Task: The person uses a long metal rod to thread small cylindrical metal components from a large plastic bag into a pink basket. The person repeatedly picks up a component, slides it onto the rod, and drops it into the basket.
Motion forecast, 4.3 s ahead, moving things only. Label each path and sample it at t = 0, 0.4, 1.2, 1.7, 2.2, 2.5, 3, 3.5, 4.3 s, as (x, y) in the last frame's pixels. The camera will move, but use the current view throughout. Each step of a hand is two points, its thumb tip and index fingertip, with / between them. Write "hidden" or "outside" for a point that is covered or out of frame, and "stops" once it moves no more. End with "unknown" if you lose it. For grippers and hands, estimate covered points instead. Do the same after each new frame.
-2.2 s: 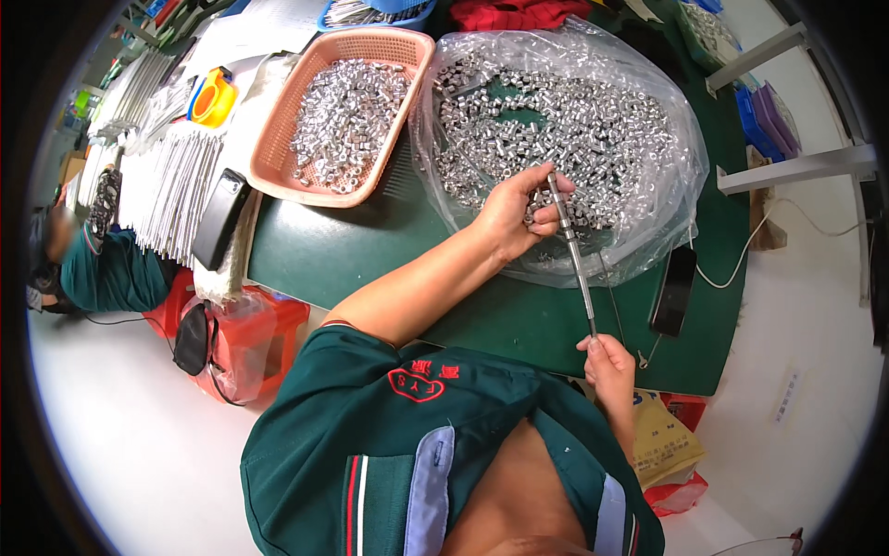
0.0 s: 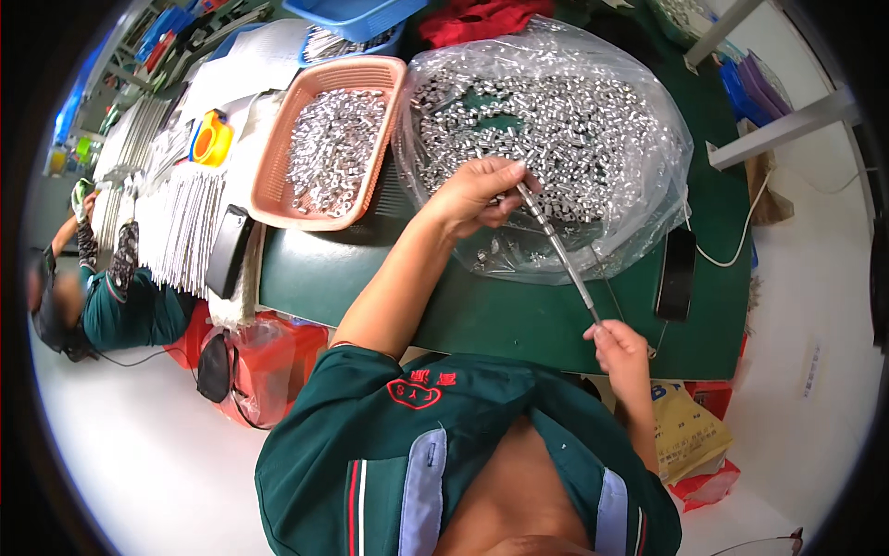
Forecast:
long metal rod: (561, 253) (566, 238) (560, 241) (564, 245) (552, 247) (547, 246) (545, 250) (544, 243) (552, 246)
handful of small metal rings: (497, 199) hidden hidden hidden (457, 186) (477, 192) (472, 177) (493, 191) hidden
left hand: (518, 163)/(534, 188) (529, 194)/(536, 200) (430, 173)/(423, 164) (426, 170)/(406, 170) (461, 149)/(462, 158) (484, 157)/(488, 165) (498, 170)/(489, 172) (521, 188)/(519, 196) (477, 257)/(476, 243)
right hand: (600, 331)/(592, 336) (597, 325)/(589, 333) (592, 327)/(584, 334) (594, 330)/(585, 336) (586, 331)/(580, 338) (585, 332)/(578, 338) (585, 330)/(581, 334) (582, 324)/(576, 329) (585, 332)/(579, 337)

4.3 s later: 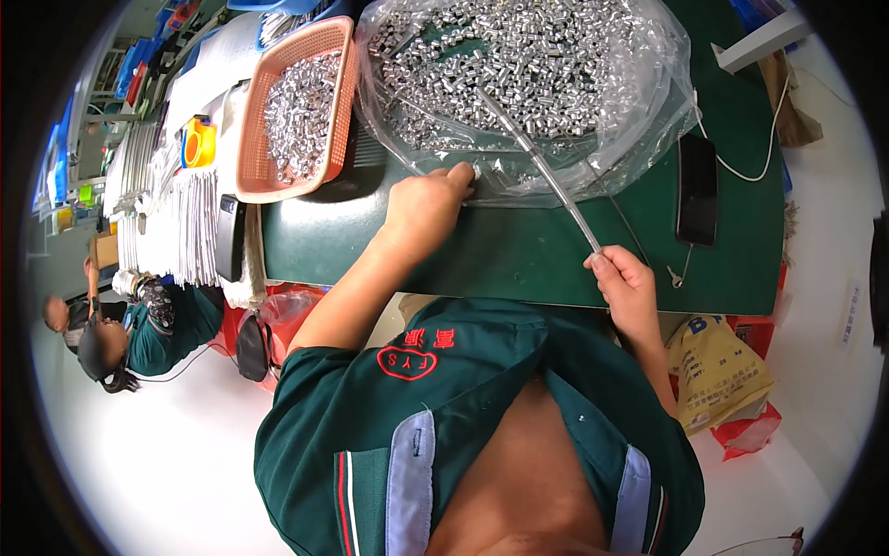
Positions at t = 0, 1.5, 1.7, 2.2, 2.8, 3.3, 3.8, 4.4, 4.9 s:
handful of small metal rings: hidden (441, 95) (443, 95) (470, 111) (451, 114) (444, 113) (453, 120) (449, 113) (443, 122)
left hand: (465, 191)/(461, 177) (461, 87)/(458, 91) (472, 85)/(464, 93) (497, 108)/(500, 111) (450, 87)/(471, 89) (441, 83)/(454, 84) (453, 86)/(472, 94) (446, 82)/(465, 81) (453, 86)/(469, 87)
right hand: (595, 262)/(590, 267) (592, 267)/(585, 278) (596, 249)/(593, 252) (585, 245)/(574, 264) (591, 249)/(583, 264) (588, 257)/(580, 270) (587, 256)/(578, 268) (584, 255)/(576, 268) (593, 257)/(585, 267)

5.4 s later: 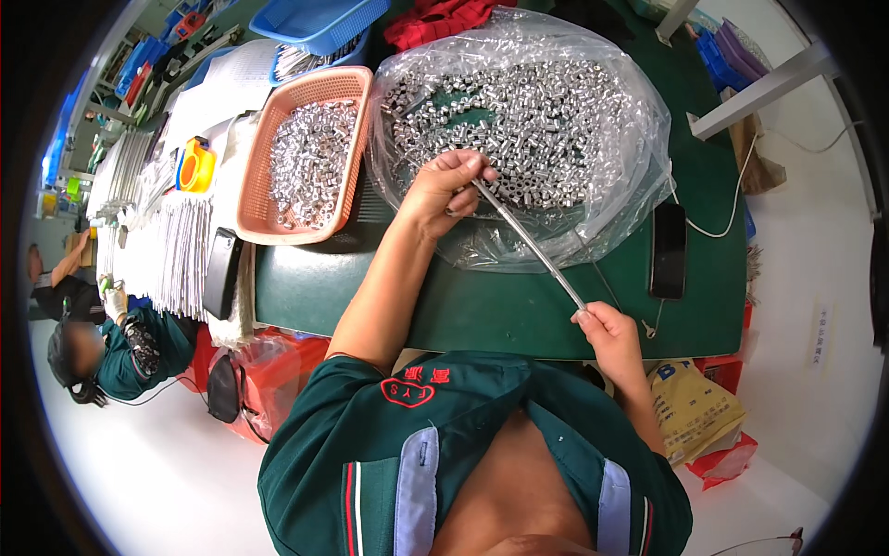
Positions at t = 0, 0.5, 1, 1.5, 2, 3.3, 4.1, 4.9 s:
long metal rod: (529, 242) (521, 235) (524, 230) (533, 222) (538, 227) (531, 235) (529, 238) (403, 149)
handful of small metal rings: (456, 195) (456, 181) (481, 199) (437, 172) (455, 182) (458, 186) (457, 196) hidden
left hand: (473, 157)/(485, 162) (452, 143)/(481, 153) (486, 166)/(502, 167) (423, 136)/(452, 137) (457, 149)/(476, 147) (465, 150)/(494, 160) (473, 156)/(500, 174) (450, 206)/(476, 209)
right hand: (582, 315)/(580, 321) (568, 314)/(560, 325) (561, 309)/(554, 319) (574, 307)/(565, 320) (580, 311)/(572, 323) (580, 314)/(572, 322) (574, 314)/(568, 321) (464, 216)/(453, 227)

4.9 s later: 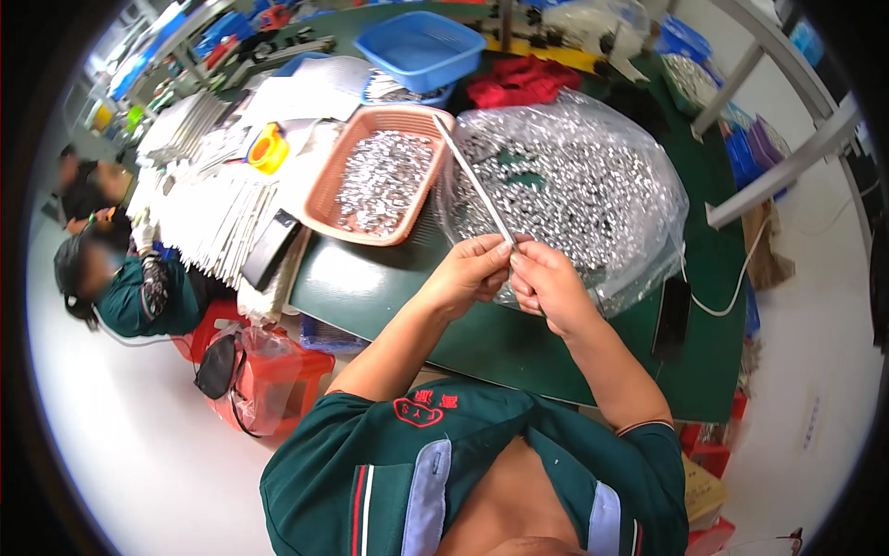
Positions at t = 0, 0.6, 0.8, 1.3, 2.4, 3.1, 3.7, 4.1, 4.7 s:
long metal rod: (479, 188) (465, 257) (549, 245) (571, 280) (560, 288) (558, 285) (557, 282) (558, 273) (570, 282)
handful of small metal rings: hidden hidden hidden (512, 211) (511, 221) (518, 233) (519, 235) (526, 241) (518, 226)
left hand: (506, 242)/(525, 251) (385, 153)/(399, 167) (395, 136)/(418, 148) (509, 184)/(534, 186) (526, 209)/(531, 192) (527, 206)/(535, 197) (527, 207)/(537, 200) (533, 211)/(548, 206) (516, 195)/(544, 200)
right hand: (515, 254)/(504, 261) (526, 339)/(521, 351) (582, 353)/(571, 361) (597, 359)/(589, 364) (594, 363)/(589, 365) unknown

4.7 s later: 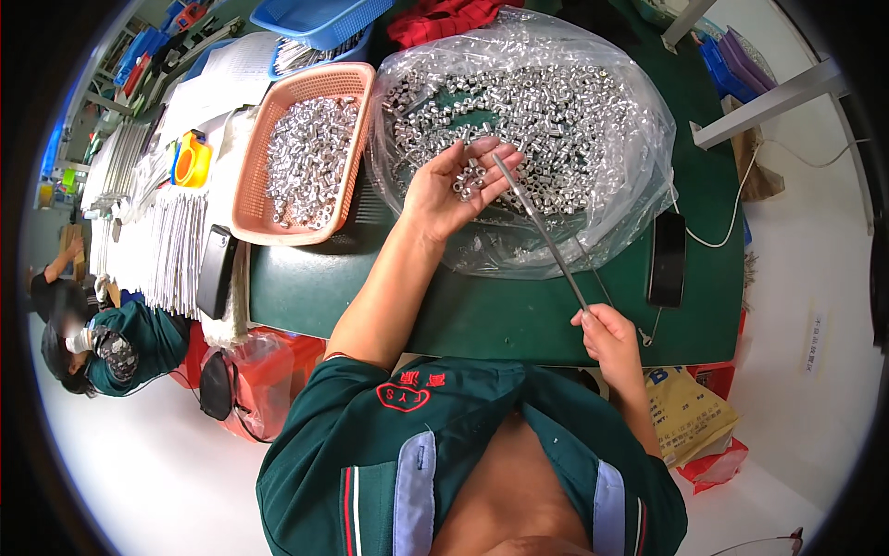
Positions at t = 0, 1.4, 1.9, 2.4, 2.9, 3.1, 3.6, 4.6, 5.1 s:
long metal rod: (543, 232) (530, 237) (533, 236) (522, 237) (542, 220) (546, 242) (534, 244) (525, 231) (528, 250)
handful of small metal rings: (469, 179) (477, 188) (476, 189) (482, 193) (477, 186) (473, 186) (471, 186) (483, 194) (463, 181)
left hand: (461, 143)/(497, 142) (475, 149)/(502, 143) (477, 151)/(495, 141) (468, 153)/(495, 161) (473, 146)/(507, 143) (479, 153)/(499, 136) (479, 156)/(486, 130) (470, 152)/(499, 147) (439, 138)/(484, 137)
right hand: (585, 316)/(575, 324) (573, 321)/(564, 325) (576, 320)/(570, 322) (562, 315)/(553, 324) (586, 309)/(576, 316) (599, 322)/(592, 328) (584, 324)/(577, 329) (564, 313)/(557, 324) (589, 327)/(586, 329)

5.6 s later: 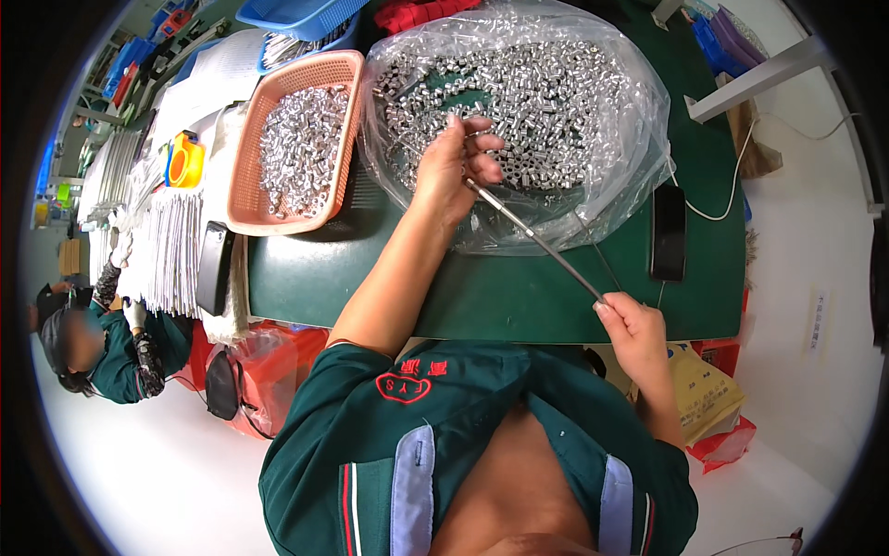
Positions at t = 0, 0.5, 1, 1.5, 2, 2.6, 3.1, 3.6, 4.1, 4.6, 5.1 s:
long metal rod: (538, 239) (537, 226) (536, 234) (546, 241) (529, 225) (540, 231) (531, 224) (537, 222) (537, 227) (518, 217) (522, 157)
handful of small metal rings: (465, 170) (463, 161) (468, 163) (483, 178) (474, 158) (468, 158) (462, 151) hidden hidden hidden hidden
left hand: (451, 117)/(487, 127) (441, 120)/(486, 118) (450, 120)/(493, 128) (490, 138)/(522, 164) (434, 114)/(493, 118) (440, 110)/(500, 123) (436, 114)/(487, 111) (436, 107)/(506, 115) (491, 133)/(503, 120) (465, 126)/(499, 116) (484, 153)/(474, 138)
right hand: (604, 306)/(605, 304) (596, 307)/(592, 306) (605, 304)/(609, 300) (619, 299)/(623, 296) (589, 305)/(582, 309) (609, 304)/(610, 304) (583, 304)/(581, 308) (599, 298)/(598, 300) (587, 301)/(585, 303) (560, 289)/(552, 303) (566, 254)/(556, 270)

